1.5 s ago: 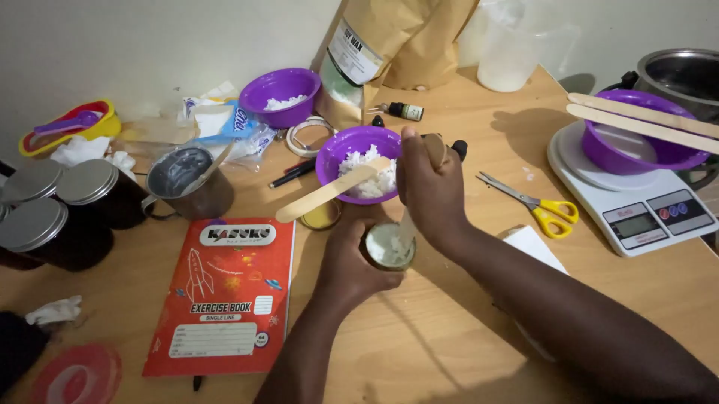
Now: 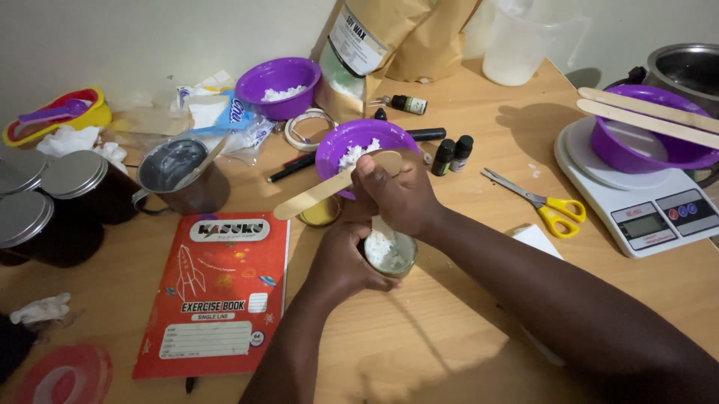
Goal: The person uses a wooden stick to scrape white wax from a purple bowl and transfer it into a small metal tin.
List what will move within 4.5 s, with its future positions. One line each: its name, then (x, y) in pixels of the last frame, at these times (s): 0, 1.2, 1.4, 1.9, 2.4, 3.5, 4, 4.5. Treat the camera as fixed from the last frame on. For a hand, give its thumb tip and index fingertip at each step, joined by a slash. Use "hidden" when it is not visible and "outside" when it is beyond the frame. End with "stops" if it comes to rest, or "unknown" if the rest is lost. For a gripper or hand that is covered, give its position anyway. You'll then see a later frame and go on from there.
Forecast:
flat wooden stick: (385, 202) (426, 197) (429, 193) (429, 191) (427, 189) (393, 191) (386, 189) (429, 198)
left hand: (401, 289)/(379, 259) (381, 278)/(377, 218) (394, 290)/(370, 218) (408, 274)/(377, 209) (413, 256)/(389, 231) (409, 279)/(392, 239) (408, 299)/(386, 256) (401, 288)/(384, 224)
right hand: (362, 153)/(373, 203) (435, 133)/(414, 181) (441, 132)/(423, 170) (423, 136)/(419, 169) (433, 129)/(421, 170) (389, 130)/(382, 184) (383, 125)/(390, 173) (457, 130)/(436, 184)

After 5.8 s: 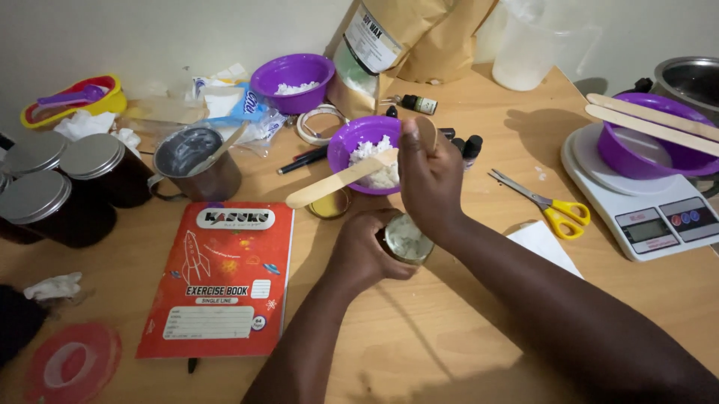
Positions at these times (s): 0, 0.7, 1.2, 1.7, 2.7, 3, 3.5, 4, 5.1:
small round metal tin: (408, 240) (409, 239) (407, 242) (403, 232) (410, 240) (410, 241) (419, 242) (376, 142) (385, 124)
flat wooden stick: (417, 183) (402, 188) (410, 186) (438, 180) (415, 180) (397, 194) (432, 184) (473, 117) (465, 127)
left hand: (428, 267)/(403, 244) (425, 273)/(392, 250) (408, 277)/(403, 204) (403, 267)/(395, 208) (431, 257)/(404, 240) (423, 276)/(404, 246) (441, 272)/(415, 230) (369, 168)/(372, 109) (340, 130)/(396, 97)
right hand: (414, 120)/(406, 168) (394, 140)/(408, 182) (410, 132)/(414, 170) (447, 111)/(431, 163) (405, 123)/(399, 172) (378, 150)/(383, 183) (395, 168)/(391, 190) (485, 95)/(446, 114) (474, 120)/(472, 127)

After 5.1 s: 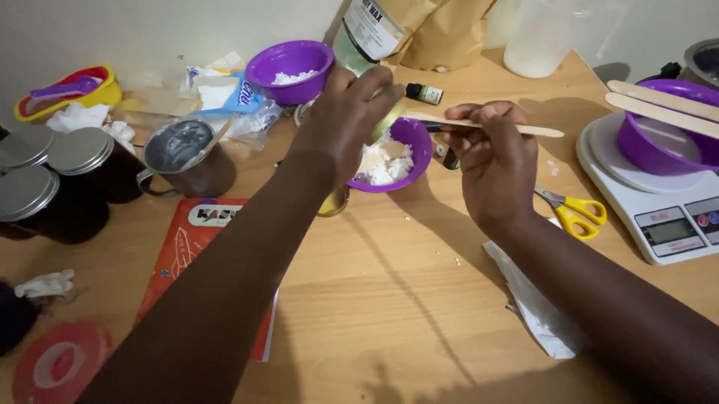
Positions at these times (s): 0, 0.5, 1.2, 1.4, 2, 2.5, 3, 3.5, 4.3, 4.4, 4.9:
flat wooden stick: (472, 123) (471, 122) (447, 137) (462, 126) (465, 126) (482, 104) (456, 118) (477, 105) (477, 111) (487, 108) (447, 144)
left hand: (337, 125)/(397, 89) (345, 118)/(400, 91) (342, 113)/(391, 75) (336, 120)/(394, 87) (335, 119)/(389, 80) (339, 120)/(381, 76) (387, 128)/(383, 76) (391, 129)/(393, 72) (349, 120)/(390, 87) (339, 118)/(382, 83) (338, 129)/(388, 75)
right hand: (482, 115)/(479, 123) (477, 112)/(466, 123) (459, 126)/(454, 135) (472, 114)/(464, 121) (470, 99)/(456, 125) (496, 87)/(480, 98) (460, 116)/(457, 119) (497, 88)/(469, 98) (498, 78)/(455, 109) (505, 78)/(474, 108) (434, 150)/(442, 149)

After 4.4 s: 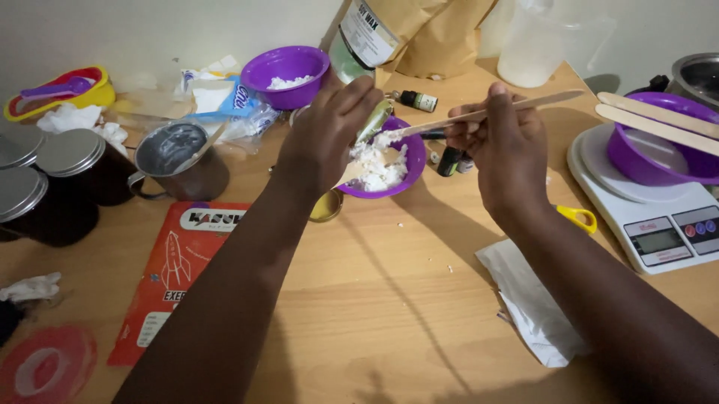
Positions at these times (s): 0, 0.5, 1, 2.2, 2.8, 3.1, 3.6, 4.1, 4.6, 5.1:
small round metal tin: (373, 121) (379, 115) (362, 194) (377, 259) stops
flat wooden stick: (481, 114) (441, 150) (468, 129) (457, 161) (425, 186) (413, 235) (417, 226) (430, 160) (429, 173) (433, 173)
flat wooden stick: (345, 176) (345, 176) (345, 176) (324, 176) (318, 176) (316, 175) (307, 175) (344, 189) (326, 189) (326, 188)
left hand: (335, 123)/(378, 89) (333, 133)/(384, 81) (392, 222)/(360, 179) (300, 181)/(319, 201) (307, 194)/(310, 191) (285, 192)/(305, 198) (276, 195)/(303, 199) (323, 194)/(342, 208) (306, 192)/(323, 198) (302, 192)/(318, 198)
right hand: (498, 86)/(468, 114) (428, 156)/(436, 155) (533, 124)/(480, 139) (487, 164)/(474, 162) (420, 215)/(425, 198) (392, 235)/(384, 224) (397, 218)/(381, 200) (449, 166)/(451, 164) (436, 173)/(441, 176) (443, 174)/(447, 178)

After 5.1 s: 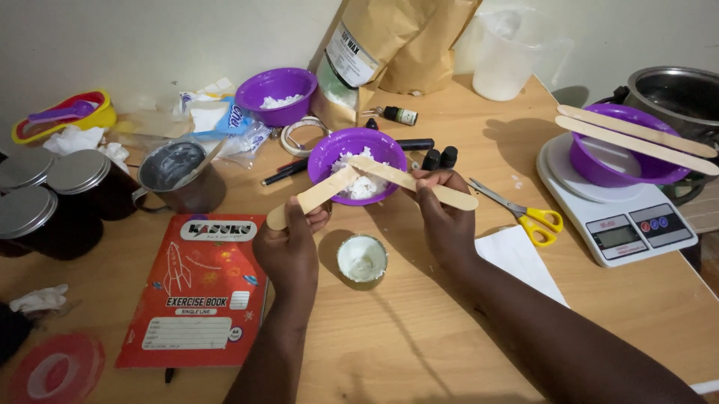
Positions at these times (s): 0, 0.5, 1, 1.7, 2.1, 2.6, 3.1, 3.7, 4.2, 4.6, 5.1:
flat wooden stick: (411, 183) (415, 183) (417, 187) (413, 162) (392, 183) (404, 186) (410, 175) (392, 200) (392, 194) (413, 178) (405, 180)
flat wooden stick: (313, 198) (313, 197) (307, 190) (326, 190) (312, 195) (310, 195) (305, 184) (316, 186) (298, 184) (287, 182) (301, 186)
left hand: (293, 202)/(308, 207) (294, 199)/(309, 206) (281, 203)/(296, 205) (295, 200)/(313, 207) (291, 201)/(307, 205) (290, 202)/(299, 202) (289, 195)/(289, 192) (280, 200)/(286, 191) (259, 207)/(268, 193) (250, 205)/(259, 192) (257, 207)/(269, 195)
right hand: (420, 183)/(424, 187) (422, 183)/(427, 186) (430, 184)/(433, 188) (454, 170)/(433, 148) (403, 192)/(399, 192) (421, 183)/(414, 205) (433, 185)/(427, 173) (405, 217)/(401, 212) (404, 208)/(402, 204) (431, 183)/(425, 187) (414, 190)/(412, 192)

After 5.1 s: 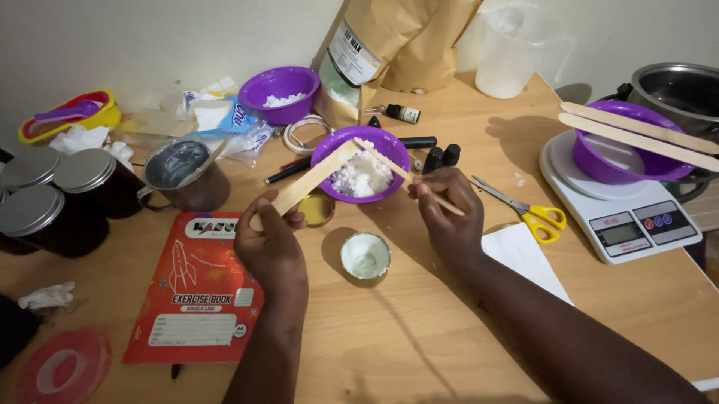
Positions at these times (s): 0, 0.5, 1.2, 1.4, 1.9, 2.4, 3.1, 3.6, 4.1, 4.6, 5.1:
small round metal tin: (365, 258) (365, 258) (365, 258) (365, 258) (365, 258) (364, 252) (329, 214) stops
flat wooden stick: (409, 176) (417, 162) (434, 159) (438, 157) (440, 196) (406, 204) (329, 137) (330, 141) (333, 143) stops
flat wooden stick: (306, 183) (327, 188) (322, 183) stops
left hand: (263, 204)/(274, 192) (294, 200)/(301, 189) (290, 187)/(291, 184) (292, 184)/(300, 193) (324, 206)/(324, 229) (377, 291)/(373, 228) (358, 234)/(320, 184) stops
right hand: (418, 186)/(416, 189) (455, 171)/(433, 155) (477, 168)/(462, 158) (483, 166)/(467, 156) (508, 168)/(478, 168) (445, 177)/(402, 197) (396, 226)/(387, 222) (392, 273)/(385, 267) (430, 242)/(449, 248) (387, 313)/(383, 306) (426, 253)/(425, 253)

